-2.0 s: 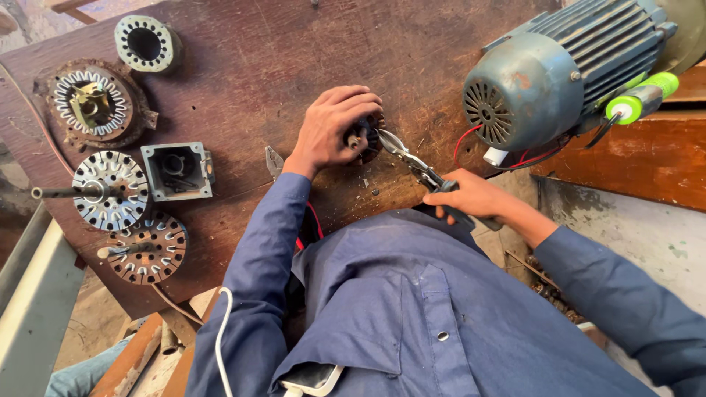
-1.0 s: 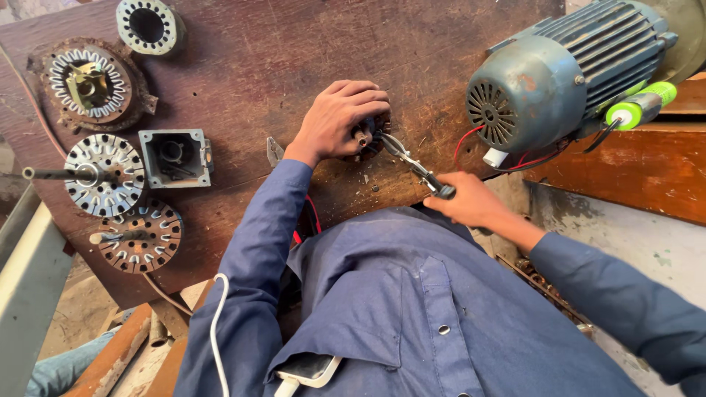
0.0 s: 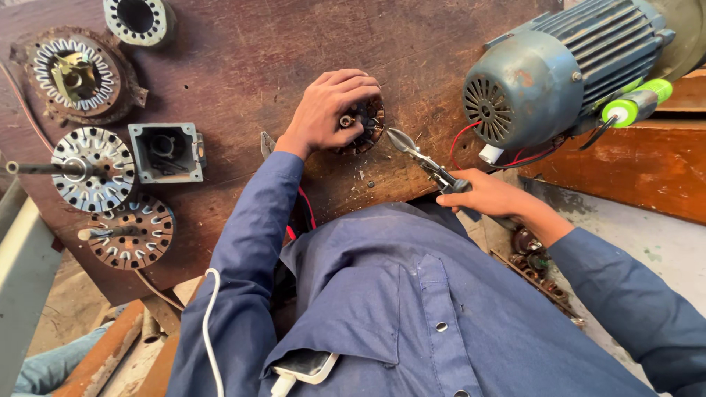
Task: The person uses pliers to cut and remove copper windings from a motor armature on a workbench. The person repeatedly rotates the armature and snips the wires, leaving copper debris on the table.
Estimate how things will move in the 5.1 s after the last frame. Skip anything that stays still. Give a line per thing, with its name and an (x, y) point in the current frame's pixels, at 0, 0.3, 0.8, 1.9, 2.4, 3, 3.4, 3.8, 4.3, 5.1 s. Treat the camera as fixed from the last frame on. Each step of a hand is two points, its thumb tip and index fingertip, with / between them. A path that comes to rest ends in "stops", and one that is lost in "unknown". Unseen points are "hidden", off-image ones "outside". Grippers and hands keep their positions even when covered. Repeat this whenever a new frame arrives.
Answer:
copper-wound motor armature: (356, 122) (355, 122) (354, 119) (354, 116) (352, 110) (347, 111) (342, 107) (343, 101) (342, 105) (348, 113)
black-handled metal snips: (430, 167) (425, 175) (421, 165) (419, 174) (404, 171) (419, 154) (398, 158) (390, 161) (394, 156) (400, 168)
left hand: (357, 126)/(375, 92) (356, 124)/(372, 86) (355, 120)/(373, 84) (354, 112)/(360, 78) (358, 100)/(356, 72) (354, 128)/(351, 111) (341, 83)/(339, 77) (348, 118)/(350, 92) (347, 123)/(352, 110) (335, 136)/(355, 119)
right hand: (437, 202)/(438, 199) (429, 197)/(418, 202) (418, 194)/(428, 197) (419, 192)/(408, 203) (398, 200)/(405, 208) (412, 180)/(404, 182) (392, 187)/(387, 188) (389, 171)/(382, 189) (399, 164)/(383, 186) (401, 186)/(393, 193)

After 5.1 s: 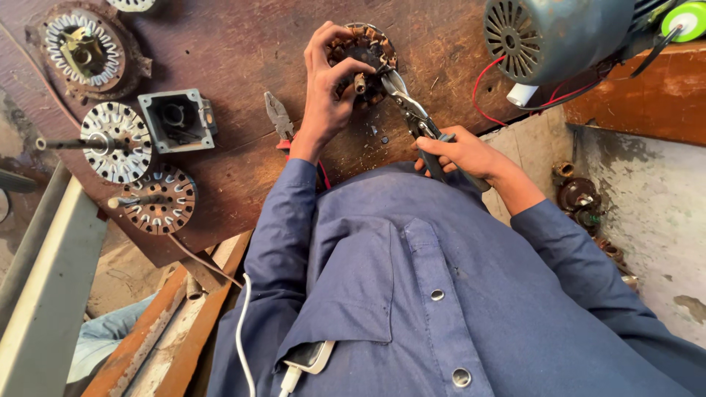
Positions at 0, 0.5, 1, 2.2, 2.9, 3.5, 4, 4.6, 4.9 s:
copper-wound motor armature: (361, 65) (367, 71) (372, 85) (356, 85) (364, 73) (368, 74) (363, 70) (353, 63) (357, 64)
black-handled metal snips: (421, 121) (443, 111) (444, 124) (448, 163) (431, 117) (423, 129) (451, 86) (408, 112) (418, 109)
left hand: (349, 92)/(368, 71) (358, 100)/(375, 86) (366, 114)/(377, 89) (373, 104)/(356, 84) (360, 101)/(368, 82) (371, 107)/(368, 95) (371, 91)/(365, 77) (339, 73)/(321, 24) (342, 88)/(349, 48)
right hand: (422, 140)/(416, 149) (438, 145)/(452, 139) (459, 154)/(462, 118) (446, 187)/(454, 153) (445, 152)/(449, 140) (419, 157)/(428, 153) (437, 136)/(433, 115) (412, 152)/(404, 151) (422, 141)/(413, 145)

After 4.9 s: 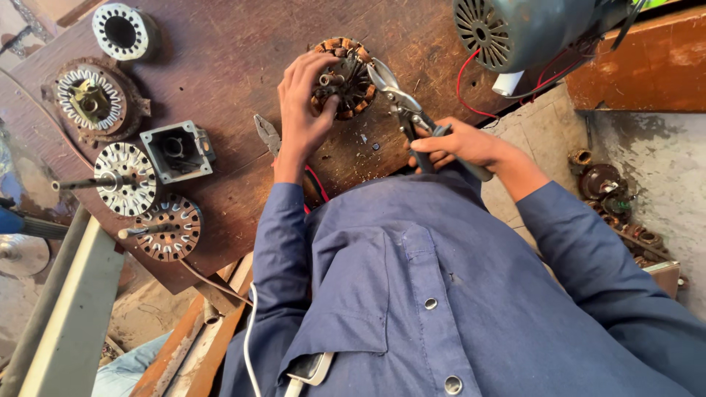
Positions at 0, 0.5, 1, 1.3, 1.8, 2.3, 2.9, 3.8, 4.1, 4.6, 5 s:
copper-wound motor armature: (342, 78) (343, 78) (340, 78) (338, 78) (323, 72) (303, 71) (304, 72) (309, 73) (314, 75) stops
black-handled metal snips: (409, 114) (409, 125) (415, 128) (402, 126) (401, 121) (364, 115) (356, 106) (359, 95) (365, 97) (371, 104) (382, 115)
small wire connector block: hidden hidden hidden hidden hidden hidden hidden hidden hidden (288, 10) outside
left hand: (333, 103)/(333, 65) (346, 98)/(338, 73) (315, 57)/(311, 66) (358, 62)/(331, 42) (323, 47)/(309, 48) (283, 75)/(294, 39) (296, 59)/(292, 50) (306, 58)/(303, 46) (305, 55)/(305, 46) outside (298, 37)/(297, 17)
right hand: (416, 144)/(410, 150) (417, 153)/(423, 164) (419, 154)/(424, 163) (406, 157)/(416, 170) (400, 151)/(412, 162) (371, 149)/(389, 147) (365, 139)/(388, 145) (369, 122)/(396, 115) (390, 127)/(399, 118) (388, 135)/(391, 121) (394, 150)/(400, 132)

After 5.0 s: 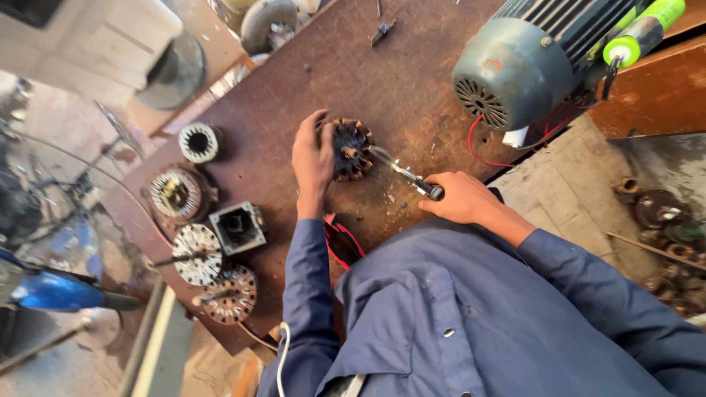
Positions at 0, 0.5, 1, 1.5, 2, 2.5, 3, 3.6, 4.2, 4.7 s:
copper-wound motor armature: (346, 150) (350, 150) (353, 169) (360, 163) (359, 164) (360, 168) (365, 169) (373, 169) (378, 169) (385, 169)
black-handled metal snips: (407, 174) (411, 168) (426, 179) (422, 182) (438, 186) (436, 186) (448, 179) (473, 189) (485, 193) (474, 184)
left hand: (328, 122)/(326, 107) (340, 117)/(340, 111) (366, 121)/(371, 138) (349, 126)/(352, 129) (371, 123)/(370, 127) (369, 134)/(368, 135) (376, 136)/(372, 135) (360, 115)/(367, 125) (368, 113)/(366, 133) (383, 117)/(377, 131)
right hand: (422, 204)/(426, 187) (423, 207)/(431, 194) (432, 214)/(437, 203) (432, 217)/(444, 202) (447, 202)/(446, 212) (441, 215)/(449, 226) (477, 214)/(479, 173) (513, 226)/(520, 219) (517, 223)/(514, 223) (494, 209)/(520, 212)

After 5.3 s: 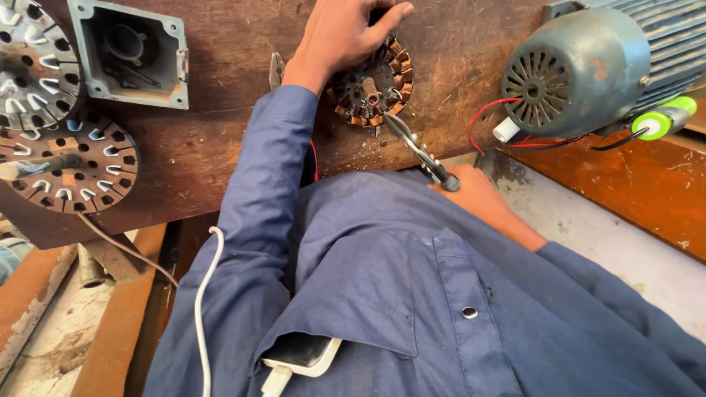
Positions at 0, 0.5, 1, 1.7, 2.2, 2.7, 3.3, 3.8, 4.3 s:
copper-wound motor armature: (370, 84) (372, 83) (375, 81) (377, 69) (353, 65) (348, 69) (357, 76) (359, 69) (356, 66)
black-handled metal snips: (425, 157) (423, 151) (426, 157) (437, 141) (422, 129) (410, 139) (424, 132) (414, 134) (418, 133)
right hand: (429, 192)/(447, 195) (429, 181)/(440, 176) (426, 190)/(444, 188) (435, 178)/(451, 177) (417, 168)/(428, 170) (411, 174)/(419, 170) (435, 160)/(462, 143) (417, 167)/(435, 168) (422, 168)/(433, 160)

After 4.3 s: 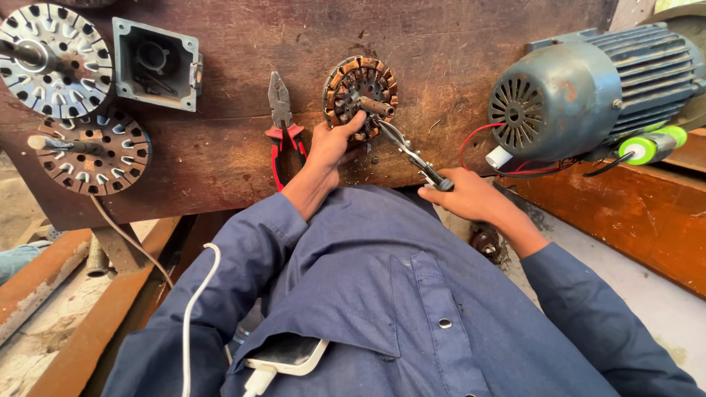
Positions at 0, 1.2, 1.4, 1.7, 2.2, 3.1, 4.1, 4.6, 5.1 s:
copper-wound motor armature: (361, 97) (355, 91) (354, 88) (346, 82) (352, 98) (353, 99) (358, 99) (356, 99) (352, 99)
black-handled metal snips: (418, 161) (419, 159) (420, 159) (416, 151) (408, 158) (410, 156) (405, 154) (410, 165) (414, 148)
left hand: (361, 114)/(361, 118) (360, 105)/(364, 103) (361, 102)/(363, 104) (356, 102)/(354, 98) (357, 117)/(357, 114) (361, 116)/(361, 111) (363, 116)/(364, 115) (368, 124)/(362, 115) (368, 130)/(362, 118)
right hand: (421, 194)/(433, 189) (411, 183)/(419, 197) (424, 183)/(417, 197) (411, 178)/(412, 183) (411, 201)/(427, 197) (419, 189)/(437, 190) (402, 180)/(424, 188) (412, 198)/(419, 193) (416, 172)/(442, 140)

